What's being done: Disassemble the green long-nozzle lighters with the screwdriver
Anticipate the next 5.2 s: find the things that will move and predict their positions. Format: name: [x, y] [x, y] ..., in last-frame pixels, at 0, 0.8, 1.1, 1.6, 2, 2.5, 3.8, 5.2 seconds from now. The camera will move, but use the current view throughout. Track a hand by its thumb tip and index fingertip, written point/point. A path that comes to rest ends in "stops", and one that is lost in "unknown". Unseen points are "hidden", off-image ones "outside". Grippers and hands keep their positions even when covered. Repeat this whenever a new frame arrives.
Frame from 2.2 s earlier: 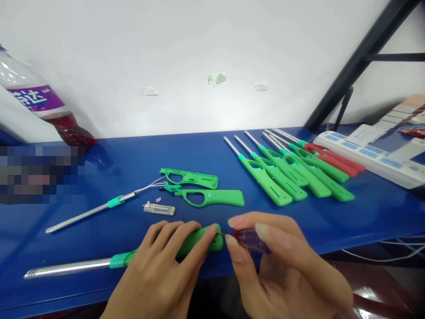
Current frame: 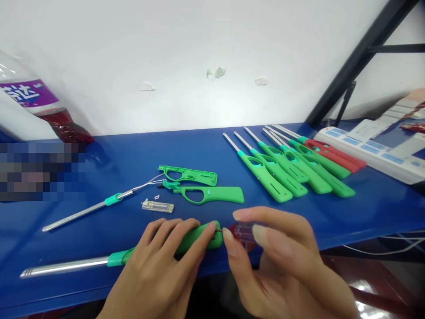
right hand: [233, 243]/[238, 237] [227, 242]/[221, 237] [234, 234]/[227, 235] [232, 234]/[224, 238] [226, 238]/[227, 234] [224, 239]/[226, 235] unknown

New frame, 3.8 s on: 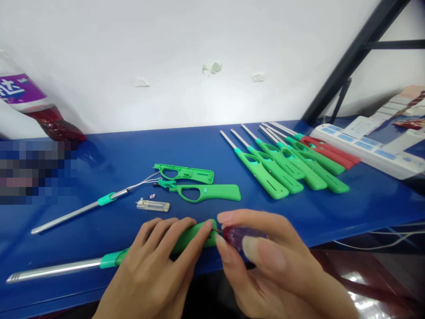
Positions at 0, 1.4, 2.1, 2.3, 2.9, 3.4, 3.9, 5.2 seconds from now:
green long-nozzle lighter: [117, 259] [116, 259] [110, 262] stops
purple-handled screwdriver: hidden hidden [225, 218] [219, 223] [220, 228] [218, 229] [209, 225] [226, 218]
left hand: [183, 251]/[211, 222] [185, 249]/[211, 223] [186, 242]/[199, 214] [185, 238]/[198, 212] [184, 242]/[197, 219] [185, 241]/[198, 217] stops

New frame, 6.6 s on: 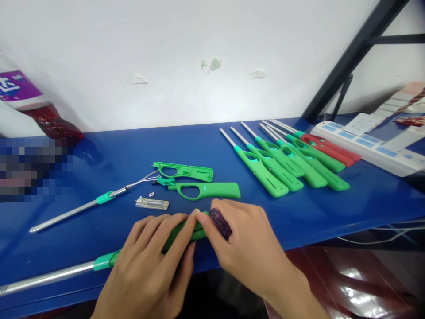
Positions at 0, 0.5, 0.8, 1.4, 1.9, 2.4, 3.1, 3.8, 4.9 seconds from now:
purple-handled screwdriver: [221, 223] [217, 229] [217, 228] [216, 228] [226, 221] [230, 216] [228, 217] [232, 215] [230, 218]
right hand: [202, 214]/[221, 232] [207, 224]/[218, 233] [207, 220]/[216, 231] [206, 221]/[206, 221] [206, 218]/[207, 221] [205, 215]/[208, 219] [203, 215]/[208, 221] stops

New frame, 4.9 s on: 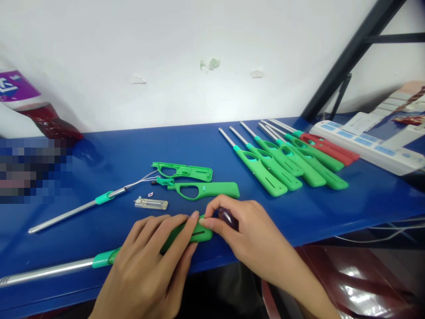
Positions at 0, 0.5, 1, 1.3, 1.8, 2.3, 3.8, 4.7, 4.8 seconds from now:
left hand: [185, 243]/[201, 216] [185, 245]/[201, 217] [185, 244]/[201, 217] [185, 244]/[200, 215] [187, 242]/[201, 214] [197, 248]/[208, 219] [186, 242]/[199, 215] stops

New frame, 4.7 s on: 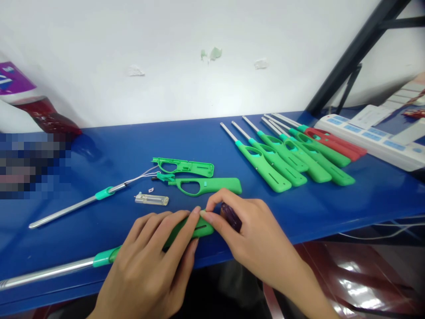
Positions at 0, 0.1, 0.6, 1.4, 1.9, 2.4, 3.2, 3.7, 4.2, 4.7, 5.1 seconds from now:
green long-nozzle lighter: [110, 257] [109, 257] [110, 257] [110, 257] [110, 257] [110, 257] [112, 256] [110, 256] [112, 254] [116, 250] [115, 251]
left hand: [187, 239]/[202, 211] [187, 239]/[201, 211] [187, 239]/[202, 211] [188, 238]/[202, 211] [188, 238]/[201, 211] [189, 239]/[204, 213] [188, 238]/[202, 212] [186, 239]/[202, 212] [187, 239]/[203, 212] [191, 241]/[207, 218] [189, 241]/[205, 217]

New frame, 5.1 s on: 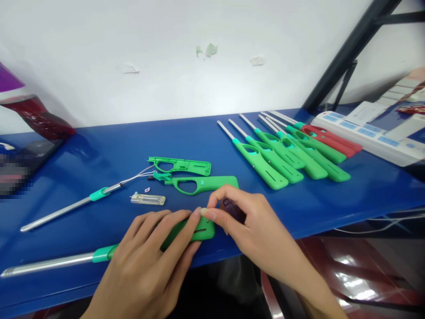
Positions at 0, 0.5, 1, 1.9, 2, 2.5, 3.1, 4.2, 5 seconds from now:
purple-handled screwdriver: [233, 210] [226, 219] [220, 222] [218, 226] [219, 227] [218, 227] [220, 224] [223, 222] [239, 203]
right hand: [204, 207]/[209, 215] [200, 216]/[206, 217] [202, 216]/[207, 218] [204, 215]/[213, 224] [205, 216]/[213, 224] [204, 215]/[212, 225] [204, 216]/[210, 222] [203, 212]/[206, 221] [223, 195]/[221, 200]

